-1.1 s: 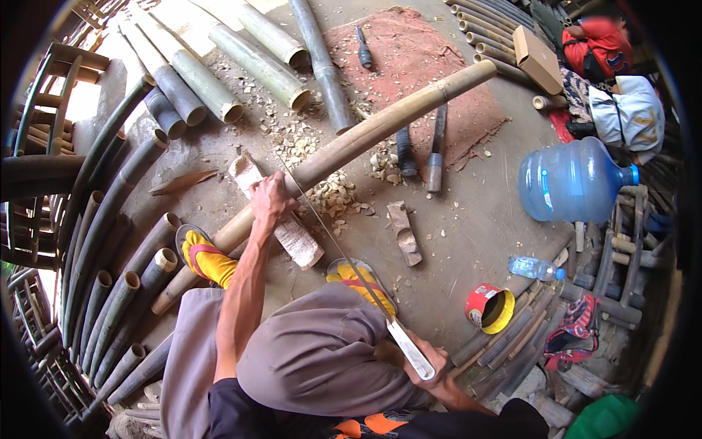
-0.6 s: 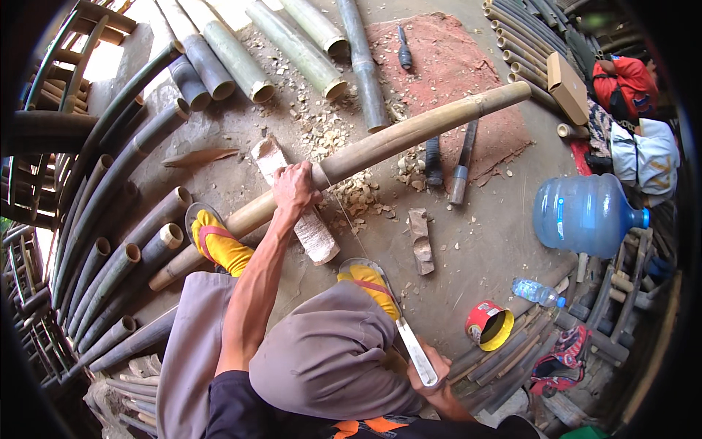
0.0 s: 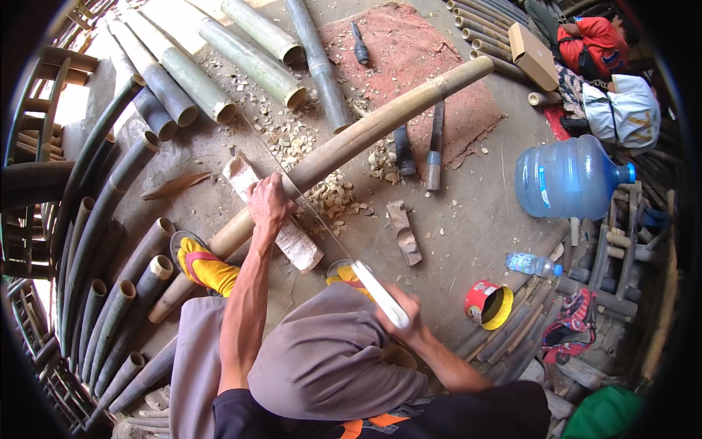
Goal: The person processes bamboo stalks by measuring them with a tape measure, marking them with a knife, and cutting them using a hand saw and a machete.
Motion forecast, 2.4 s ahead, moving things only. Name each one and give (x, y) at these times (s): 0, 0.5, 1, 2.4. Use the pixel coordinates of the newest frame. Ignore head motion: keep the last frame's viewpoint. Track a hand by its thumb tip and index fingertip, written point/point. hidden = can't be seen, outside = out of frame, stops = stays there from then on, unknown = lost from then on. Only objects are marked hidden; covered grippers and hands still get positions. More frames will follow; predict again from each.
hand saw with white handle: (327, 227) (311, 214) (295, 193) (310, 224)
right hand: (377, 306)/(378, 280) (370, 298)/(369, 275) (349, 275)/(347, 247) (362, 304)/(364, 274)

